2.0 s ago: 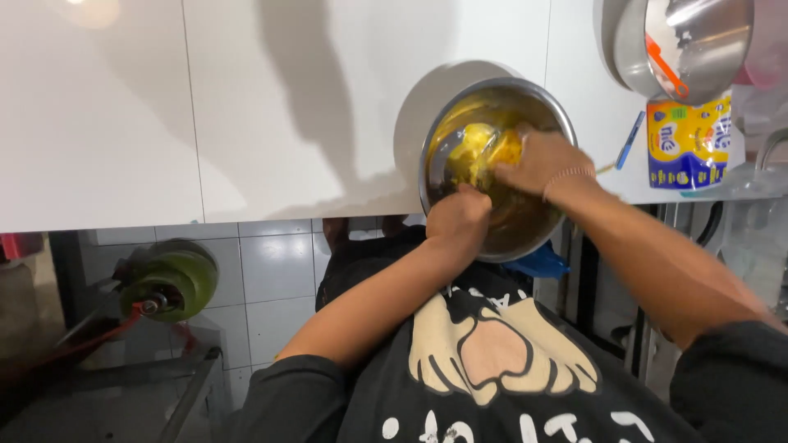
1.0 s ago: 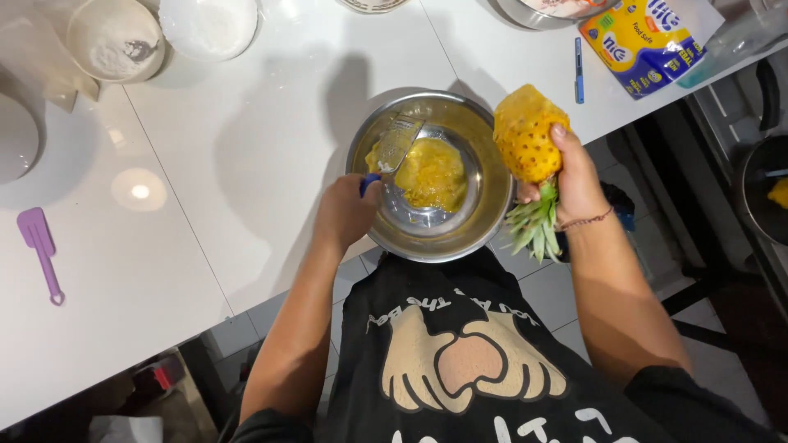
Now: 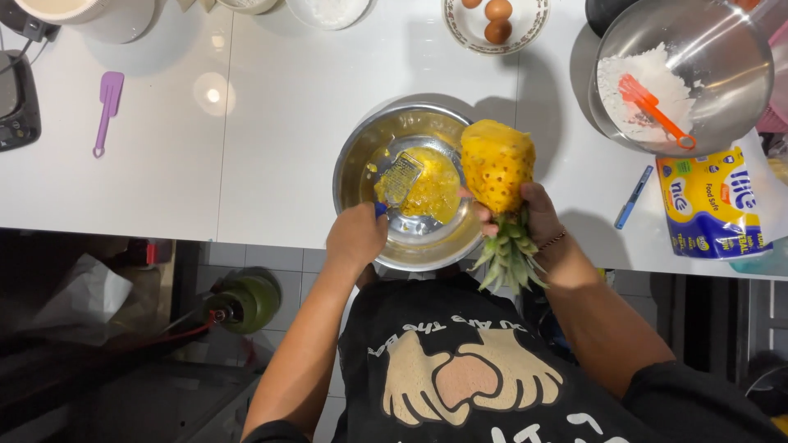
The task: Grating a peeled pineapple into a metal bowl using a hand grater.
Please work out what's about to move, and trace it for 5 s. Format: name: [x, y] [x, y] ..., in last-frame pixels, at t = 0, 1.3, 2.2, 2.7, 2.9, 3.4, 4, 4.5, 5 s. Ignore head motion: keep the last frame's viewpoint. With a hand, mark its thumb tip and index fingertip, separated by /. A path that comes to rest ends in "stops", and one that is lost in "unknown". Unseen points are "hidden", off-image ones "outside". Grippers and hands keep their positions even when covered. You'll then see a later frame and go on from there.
peeled pineapple with leafy crown: [497, 170] [406, 195] [409, 181] [408, 166] [418, 160] [413, 177] [411, 174] [408, 176] [405, 185]
metal bowl with grated pineapple: [415, 187] [392, 185] [380, 181] stops
left hand: [380, 217]/[375, 225] [384, 213]/[387, 206] [387, 217]/[393, 221] [391, 218]/[395, 225] [391, 217]/[394, 222] [393, 218]/[396, 225] stops
right hand: [523, 187]/[475, 168] [387, 215]/[414, 170] [387, 177]/[426, 154] [377, 185]/[416, 157] [392, 176]/[433, 151] [382, 189]/[423, 168] [390, 183]/[420, 165] [381, 196]/[418, 172] [376, 207]/[415, 177]

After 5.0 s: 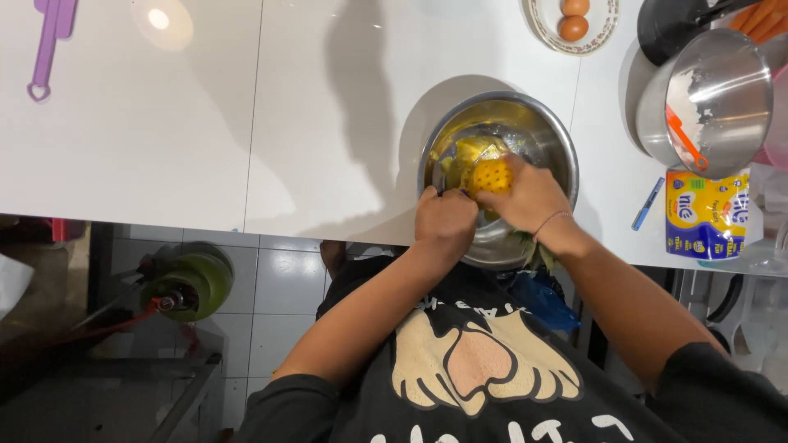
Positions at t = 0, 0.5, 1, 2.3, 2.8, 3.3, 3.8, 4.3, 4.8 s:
peeled pineapple with leafy crown: [492, 178] [488, 179] [492, 175] [505, 152] [510, 149] [505, 153] [508, 151] [500, 155] [494, 165]
right hand: [464, 201]/[495, 170] [462, 205]/[491, 171] [475, 186]/[508, 158] [492, 161]/[513, 137] [487, 161]/[519, 135] [485, 167]/[515, 137] [486, 164]/[520, 133] [478, 170]/[506, 138] [471, 185]/[497, 144]

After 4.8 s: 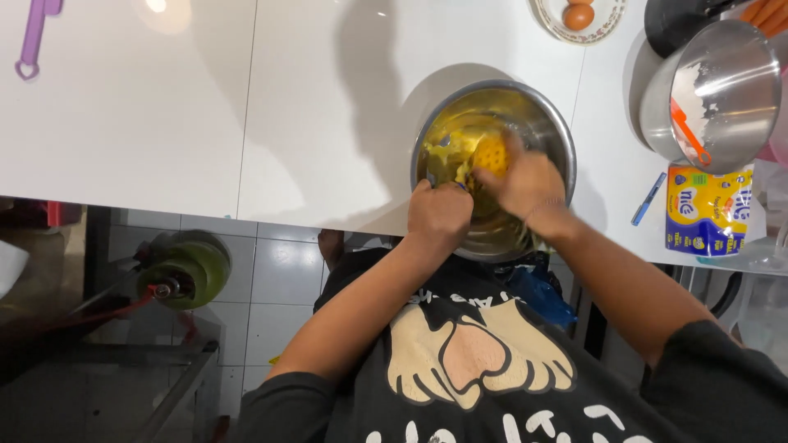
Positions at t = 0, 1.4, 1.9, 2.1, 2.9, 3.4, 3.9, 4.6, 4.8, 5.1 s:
peeled pineapple with leafy crown: [492, 158] [494, 151] [497, 150] [507, 151] [508, 156] [512, 160] [501, 160] [493, 166] [511, 137] [509, 143]
right hand: [469, 177]/[497, 136] [476, 163]/[500, 133] [479, 160]/[504, 130] [486, 171]/[510, 120] [532, 169]/[540, 135] [499, 199]/[533, 139] [512, 194]/[512, 135] [465, 186]/[498, 155] [491, 153]/[524, 129] [487, 159]/[520, 134]

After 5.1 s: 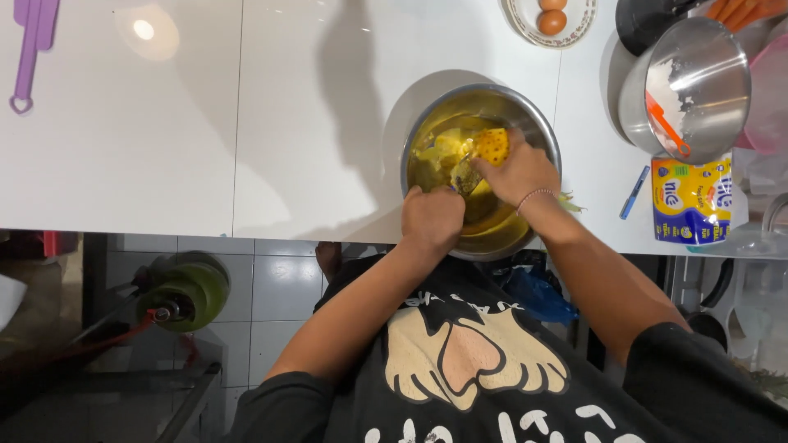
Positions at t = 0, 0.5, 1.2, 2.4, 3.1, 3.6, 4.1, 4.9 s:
peeled pineapple with leafy crown: [492, 148] [493, 148] [477, 172] [487, 152] [471, 171] [470, 166] [483, 162] [492, 164]
metal hand grater with blue handle: [465, 176] [466, 175] [452, 179] [465, 178] [446, 178] [448, 178] [461, 186] [462, 180]
right hand: [473, 164]/[503, 138] [480, 161]/[507, 140] [452, 188]/[486, 167] [467, 166]/[501, 152] [452, 182]/[484, 154] [454, 172]/[485, 149] [472, 173]/[489, 143] [495, 199]/[514, 146]

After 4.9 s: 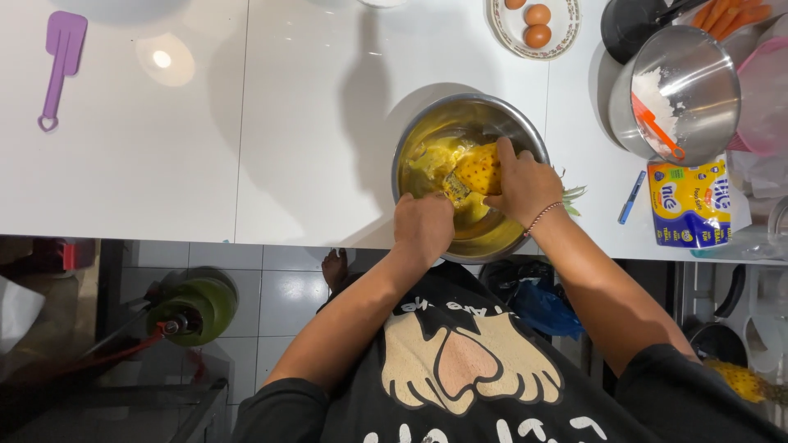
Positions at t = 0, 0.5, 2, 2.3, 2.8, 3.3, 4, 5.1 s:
peeled pineapple with leafy crown: [481, 170] [484, 172] [480, 162] [471, 167] [470, 160] [470, 155] [474, 168] [480, 154]
right hand: [485, 204]/[501, 153] [480, 207]/[509, 175] [456, 177]/[490, 150] [449, 184]/[486, 160] [449, 176]/[485, 155] [449, 167]/[488, 146] [448, 179]/[488, 160] [454, 157]/[495, 143]

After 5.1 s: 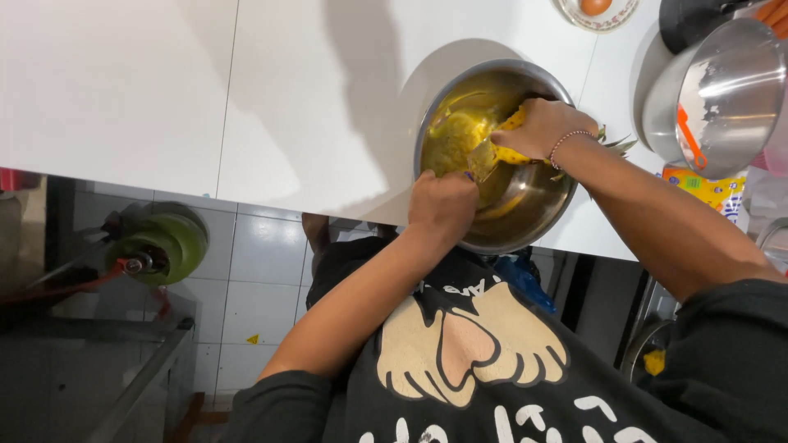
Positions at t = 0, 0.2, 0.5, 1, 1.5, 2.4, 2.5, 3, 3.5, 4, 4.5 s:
peeled pineapple with leafy crown: [512, 135] [502, 148] [508, 140] [521, 132] [519, 136] [514, 136] [493, 156] [492, 158] [519, 132] [560, 149] [513, 149]
metal hand grater with blue handle: [481, 161] [474, 167] [481, 167] [485, 162] [484, 165] [481, 162] [464, 166] [463, 168] [483, 160] [484, 158] [479, 163]
right hand: [484, 136]/[528, 124] [469, 169]/[511, 156] [484, 148]/[526, 131] [498, 141]/[538, 129] [485, 141]/[527, 132] [489, 148]/[536, 122] [466, 166]/[513, 147] [461, 168]/[509, 151] [495, 141]/[542, 125] [553, 153]/[569, 138] [514, 185]/[538, 137]

